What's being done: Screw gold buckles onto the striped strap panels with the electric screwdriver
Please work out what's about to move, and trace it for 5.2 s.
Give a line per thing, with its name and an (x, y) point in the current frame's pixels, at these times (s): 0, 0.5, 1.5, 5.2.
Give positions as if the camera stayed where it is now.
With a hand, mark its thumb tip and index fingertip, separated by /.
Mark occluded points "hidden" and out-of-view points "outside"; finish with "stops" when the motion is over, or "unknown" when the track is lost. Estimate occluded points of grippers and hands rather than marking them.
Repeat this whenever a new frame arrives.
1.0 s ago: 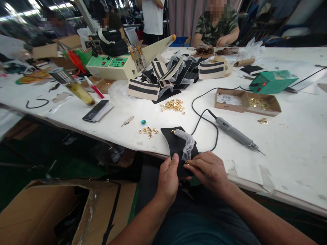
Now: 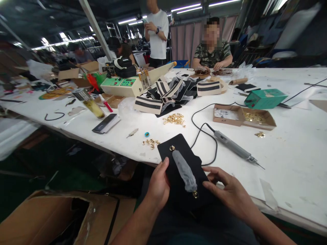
black and beige striped strap panel with gold buckles: (184, 174) (191, 177) (192, 191) hidden
black and beige striped strap panel: (173, 89) (173, 89) (173, 89) (135, 192)
left hand: (169, 159)/(175, 155) (184, 165)/(190, 162) (190, 170)/(200, 177) (126, 186)/(138, 183)
right hand: (205, 182)/(203, 171) (190, 163)/(187, 158) (198, 175)/(199, 177) unknown

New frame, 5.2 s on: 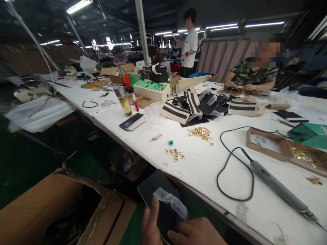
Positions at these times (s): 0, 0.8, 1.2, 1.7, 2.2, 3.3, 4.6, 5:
black and beige striped strap panel: (163, 206) (168, 213) (173, 220) (206, 224) (225, 234) (228, 226) (249, 233) (235, 229)
small gold buckle: hidden (181, 155) (182, 155) (191, 190) (208, 198) (213, 201) hidden hidden
left hand: (154, 195)/(161, 193) (161, 192)/(165, 189) (165, 195)/(169, 190) (189, 201)/(187, 189) (203, 208)/(199, 196) (221, 235)/(207, 195) (219, 187)/(211, 180) (210, 187)/(208, 178)

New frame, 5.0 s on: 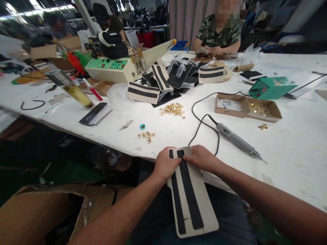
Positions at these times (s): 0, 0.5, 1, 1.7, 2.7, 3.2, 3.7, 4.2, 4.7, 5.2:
black and beige striped strap panel: (190, 191) (190, 190) (188, 191) (185, 170) (185, 166) (190, 191) stops
left hand: (178, 160)/(177, 152) (177, 158)/(174, 144) (181, 159)/(182, 154) (180, 155)/(179, 150) (180, 155)/(179, 149) (182, 160)/(182, 155) stops
right hand: (185, 157)/(188, 159) (186, 156)/(186, 156) (186, 156)/(185, 156) (268, 129)/(266, 130) (283, 130)/(285, 131) unknown

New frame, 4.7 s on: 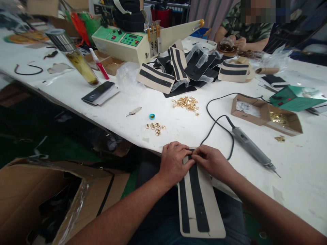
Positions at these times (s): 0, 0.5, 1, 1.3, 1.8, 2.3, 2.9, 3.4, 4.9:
gray corded electric screwdriver: (252, 147) (252, 147) (252, 147) (252, 147) (252, 144) (324, 127) (251, 133) (233, 136) (225, 139)
right hand: (194, 156)/(196, 159) (194, 156)/(196, 159) (193, 155)/(196, 156) (192, 155)/(196, 157) (243, 144)/(250, 136) outside/(309, 127) (220, 138)/(221, 144) (201, 141)/(204, 147) (196, 146)/(200, 151)

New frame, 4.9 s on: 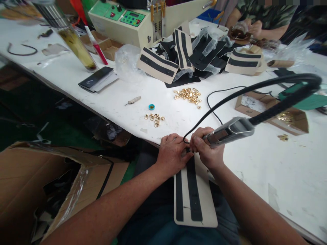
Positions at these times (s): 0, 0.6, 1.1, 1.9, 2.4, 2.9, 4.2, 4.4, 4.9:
black and beige striped strap panel: (194, 185) (192, 185) (193, 184) (209, 180) (161, 185) hidden (181, 180) (187, 185) (191, 189)
gray corded electric screwdriver: (226, 133) (218, 127) (263, 135) (264, 152) stops
small gold buckle: hidden hidden hidden hidden hidden (159, 119) (183, 170) (190, 176) (191, 175)
left hand: (192, 153)/(190, 148) (192, 154)/(191, 147) (185, 154)/(192, 148) (183, 159)/(187, 158) (140, 159)/(145, 152) unknown
right hand: (194, 139)/(198, 144) (198, 138)/(198, 141) (259, 142)/(261, 136) (215, 182)/(212, 167) (177, 178)/(181, 185) (162, 119)/(160, 117) (187, 174)/(184, 176) (193, 180)/(192, 183) (193, 180)/(191, 180)

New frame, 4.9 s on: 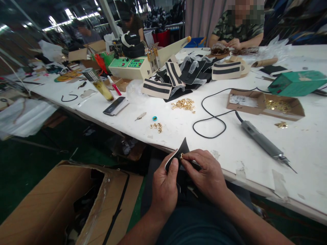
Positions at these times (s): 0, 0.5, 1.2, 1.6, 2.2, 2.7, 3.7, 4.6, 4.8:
black and beige striped strap panel: (181, 165) (183, 168) (199, 180) (200, 175) (196, 168) (203, 175) (200, 174) (200, 183) (201, 184)
small gold buckle: (181, 157) (179, 155) hidden hidden hidden (200, 168) hidden hidden hidden
small round gold backing plate: hidden hidden (195, 201) (201, 198) (201, 187) (201, 190) (202, 195) (201, 200) (200, 203)
left hand: (177, 158)/(180, 154) (159, 165)/(174, 155) (187, 152)/(173, 135) (193, 149)/(191, 142) (191, 149)/(190, 148) (193, 176)/(203, 170) (196, 155)/(195, 154) (194, 155)/(194, 151) (194, 156)/(193, 153)
right hand: (184, 160)/(182, 160) (181, 171)/(180, 157) (199, 153)/(193, 150) (198, 148)/(194, 151) (196, 148)/(193, 151) (209, 176)/(198, 163) (197, 155)/(201, 161) (197, 154)/(199, 155) (197, 154)/(199, 154)

